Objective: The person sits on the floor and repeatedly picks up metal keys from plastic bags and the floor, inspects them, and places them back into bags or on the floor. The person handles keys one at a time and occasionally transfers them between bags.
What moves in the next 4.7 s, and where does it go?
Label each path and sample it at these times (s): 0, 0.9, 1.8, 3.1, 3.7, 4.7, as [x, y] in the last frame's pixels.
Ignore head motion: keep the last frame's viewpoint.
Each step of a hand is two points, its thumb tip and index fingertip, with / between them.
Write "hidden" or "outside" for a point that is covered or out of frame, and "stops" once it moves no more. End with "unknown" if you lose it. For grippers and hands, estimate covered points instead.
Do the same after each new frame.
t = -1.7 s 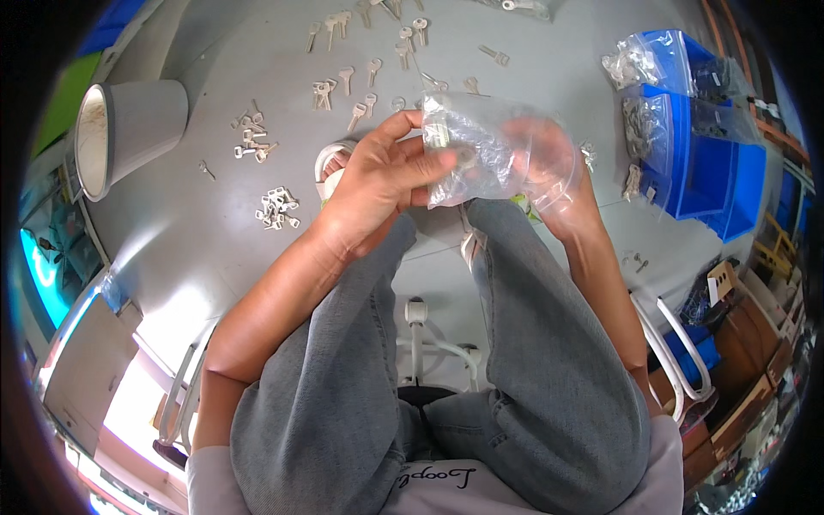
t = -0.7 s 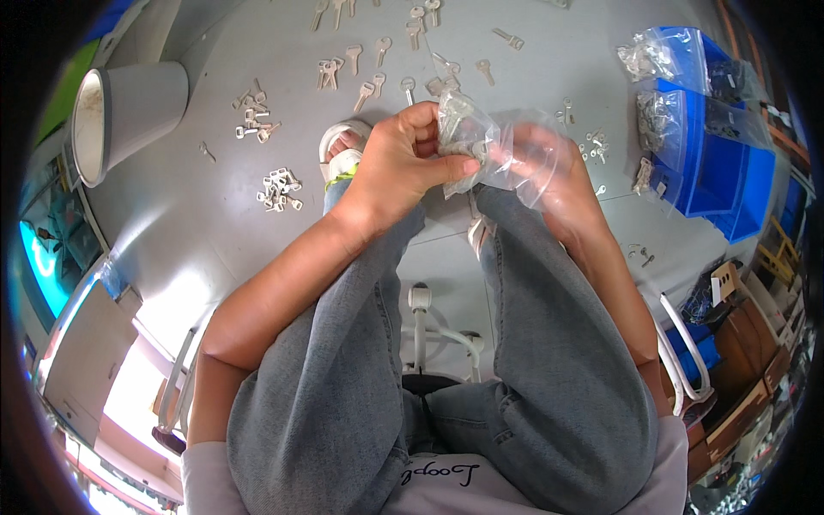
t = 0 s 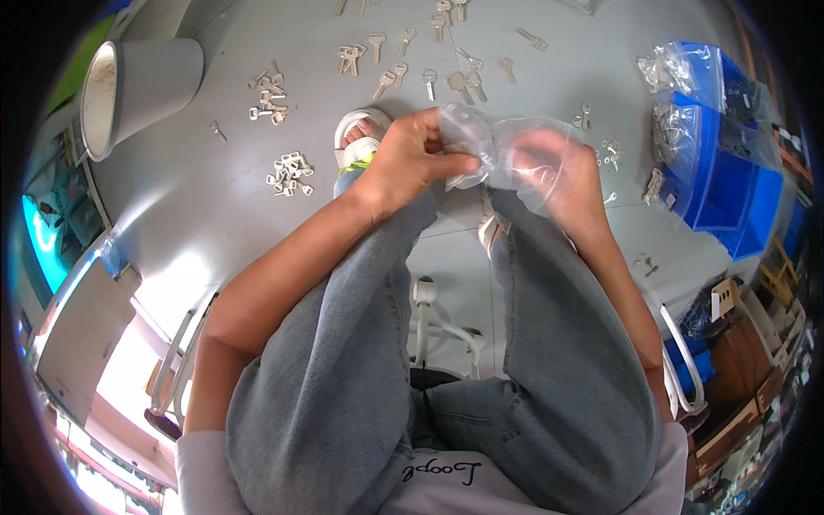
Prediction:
clear printed zip bag: [505, 152] [401, 155] hidden [439, 147] stops
small clear bag of keys: hidden [498, 178] [498, 178] [500, 153] [504, 148] [517, 153]
left hand: [475, 167]/[476, 139] [362, 135]/[374, 135] [505, 155]/[508, 127] [503, 160]/[490, 150] [506, 165]/[494, 161] [510, 166]/[500, 161]
right hand: [512, 161]/[511, 152] [529, 141]/[522, 140] [520, 185]/[527, 195] [517, 171]/[506, 160] [517, 161]/[514, 160] [524, 167]/[522, 162]

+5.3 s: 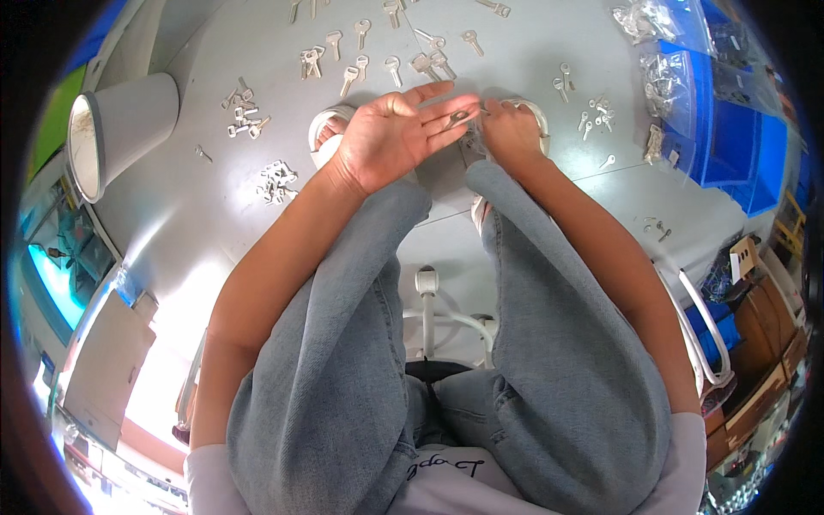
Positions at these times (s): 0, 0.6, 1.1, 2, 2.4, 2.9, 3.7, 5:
round-headed silver key: [456, 118] [437, 85] [403, 85] [441, 48] [423, 50] [458, 101] [487, 95] [507, 84]
round-headed silver key: hidden hidden hidden hidden hidden [575, 124] [482, 102] [503, 80]
left hand: [424, 97]/[458, 88] [422, 84]/[440, 54] [388, 85]/[406, 57] [403, 84]/outside [389, 78]/[423, 3] [440, 93]/[467, 72] [475, 69]/[501, 53] [482, 97]/[504, 34]
right hand: [488, 124]/[488, 123] [490, 128]/[492, 127] [495, 122]/[490, 120] [483, 115]/[482, 114] [497, 129]/[495, 124] [574, 138]/[585, 127] [494, 143]/[524, 39] [487, 141]/[490, 34]

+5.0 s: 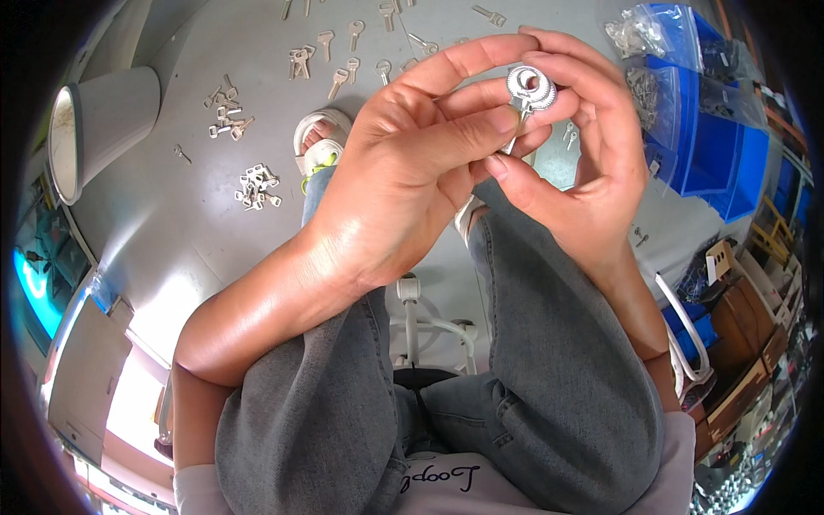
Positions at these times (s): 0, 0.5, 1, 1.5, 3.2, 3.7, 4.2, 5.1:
round-headed silver key: [528, 103] [532, 96] [545, 100] [541, 116] [522, 115] [406, 67] [476, 119] [514, 160]
round-headed silver key: [524, 99] [537, 98] [549, 101] [544, 117] [526, 116] [408, 67] [480, 119] [518, 160]
left hand: [506, 115]/[528, 53] [523, 129]/[529, 136] [530, 138]/[543, 142] [512, 113]/[531, 129] [515, 138]/[520, 134] [413, 85]/[424, 88] [459, 143]/[457, 124] [519, 185]/[514, 207]
right hand: [498, 156]/[518, 53] [517, 153]/[543, 27] [508, 170]/[540, 52] [503, 182]/[531, 52] [499, 152]/[522, 56] [491, 159]/[492, 116] [480, 132]/[482, 119] [533, 167]/[509, 121]

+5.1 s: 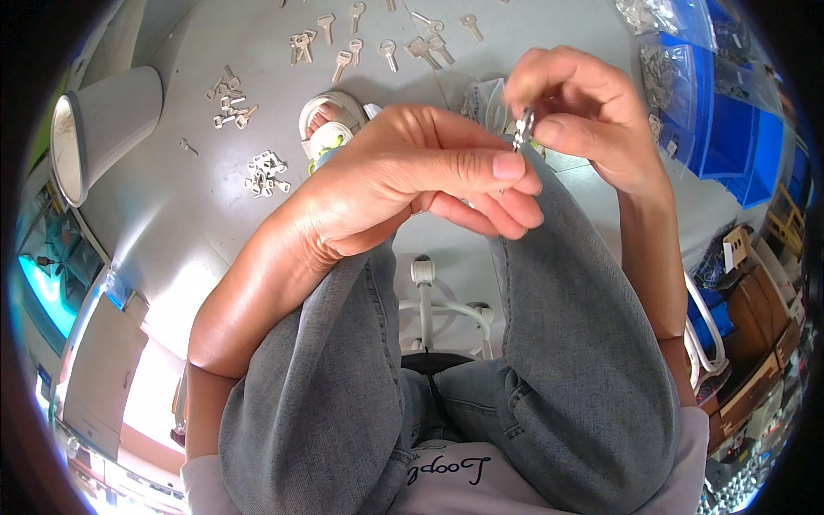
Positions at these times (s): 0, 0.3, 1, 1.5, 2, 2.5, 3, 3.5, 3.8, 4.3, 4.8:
clear printed zip bag: [373, 112] [373, 112] [373, 112] [373, 112] [373, 112] [373, 112] [373, 112] [373, 112] [373, 112] [400, 151] [372, 148]
round-headed silver key: [521, 133] [506, 107] [519, 106] [524, 113] [509, 116] [500, 142] [507, 124] [501, 132] [563, 112] hidden hidden
round-headed silver key: [525, 133] [509, 107] [523, 105] [528, 113] [513, 116] [502, 142] [510, 125] [505, 133] [565, 113] hidden hidden
left hand: [527, 159]/[524, 184] [510, 126]/[514, 148] [513, 145]/[512, 146] [507, 148]/[514, 144] [511, 137]/[512, 142] [488, 164]/[515, 173] [477, 167]/[508, 153] [481, 164]/[504, 151] [381, 108]/[382, 94] [391, 139]/[389, 127] [349, 154]/[350, 133]
right hand: [542, 141]/[514, 92] [499, 164]/[494, 60] [500, 159]/[510, 54] [501, 161]/[521, 54] [507, 145]/[503, 61] [498, 182]/[493, 77] [535, 140]/[520, 71] [507, 166]/[493, 86] [561, 142]/[573, 85] [507, 149]/[510, 117] [501, 148]/[505, 115]

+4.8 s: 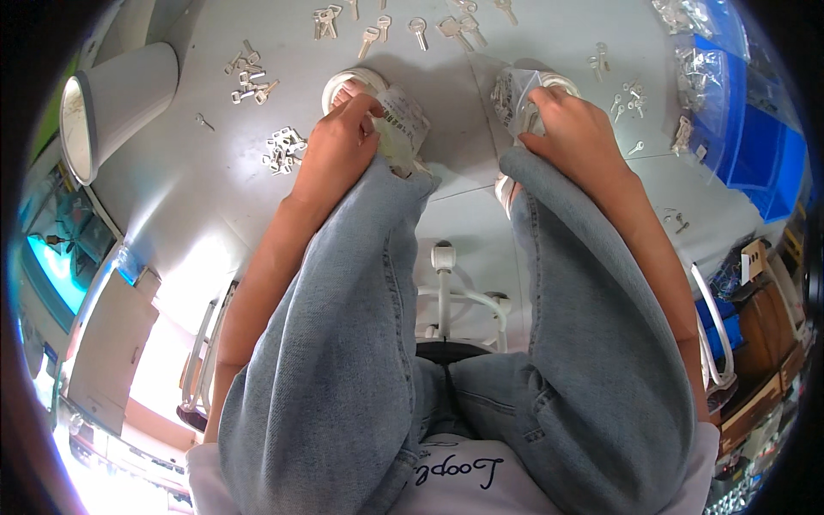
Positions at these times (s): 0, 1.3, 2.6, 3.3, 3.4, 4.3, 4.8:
clear printed zip bag: [402, 126] hidden [678, 67] [679, 55] [679, 59] hidden hidden
handful of silver keys: hidden hidden [497, 103] [470, 87] [452, 82] [492, 70] [483, 96]
round-headed silver key blank: hidden hidden hidden hidden hidden [533, 46] [545, 83]
left hand: [375, 133]/[377, 111] [367, 27]/outside outside [432, 21]/[495, 16] [430, 29]/[475, 18] outside/[548, 4] [462, 5]/[561, 41]
right hand: [534, 136]/[540, 102] [564, 24]/[461, 24] unknown

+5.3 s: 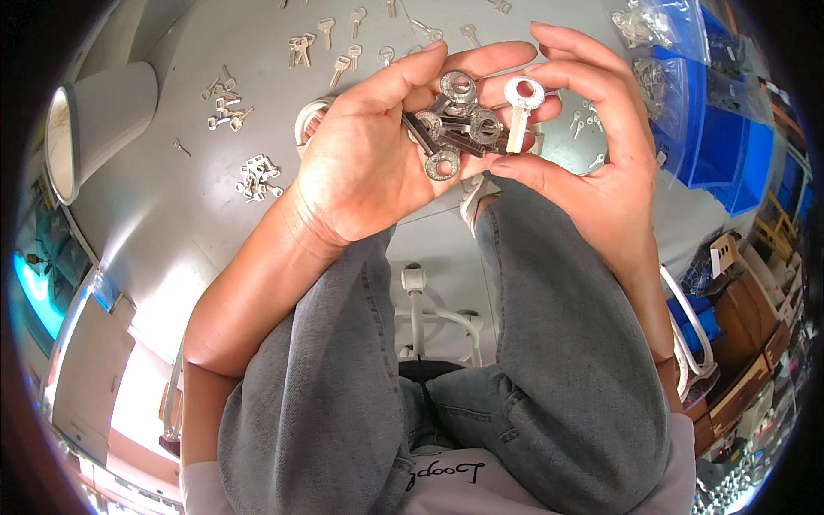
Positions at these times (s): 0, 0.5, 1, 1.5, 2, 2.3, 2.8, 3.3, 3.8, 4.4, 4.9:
small clear bag of keys: hidden hidden [488, 118] [482, 114] [467, 121] [471, 118] hidden hidden hidden hidden hidden
handful of silver keys: [451, 125] [453, 161] [404, 136] [405, 138] [399, 137] [393, 138] [433, 157] [438, 161] [449, 166] stops
round-headed silver key blank: [521, 109] [502, 123] [436, 98] [439, 100] [437, 97] [432, 101] [497, 114] [508, 122] [515, 128] stops
left hand: [431, 38]/[517, 59] [483, 73]/[525, 115] [419, 72]/[455, 89] [422, 77]/[457, 90] [417, 83]/[454, 92] [414, 85]/[446, 98] [476, 84]/[494, 122] [493, 88]/[505, 124] [503, 84]/[523, 123] [504, 91]/[518, 135] [502, 89]/[519, 130]
right hand: [502, 158]/[526, 73] [494, 165]/[510, 75] [511, 150]/[504, 142] [495, 121]/[498, 121] [487, 131]/[485, 130] [488, 131]/[486, 131] [542, 143]/[553, 123] [518, 182]/[545, 126] [513, 199]/[526, 68] [501, 202]/[530, 74] [500, 194]/[520, 66]

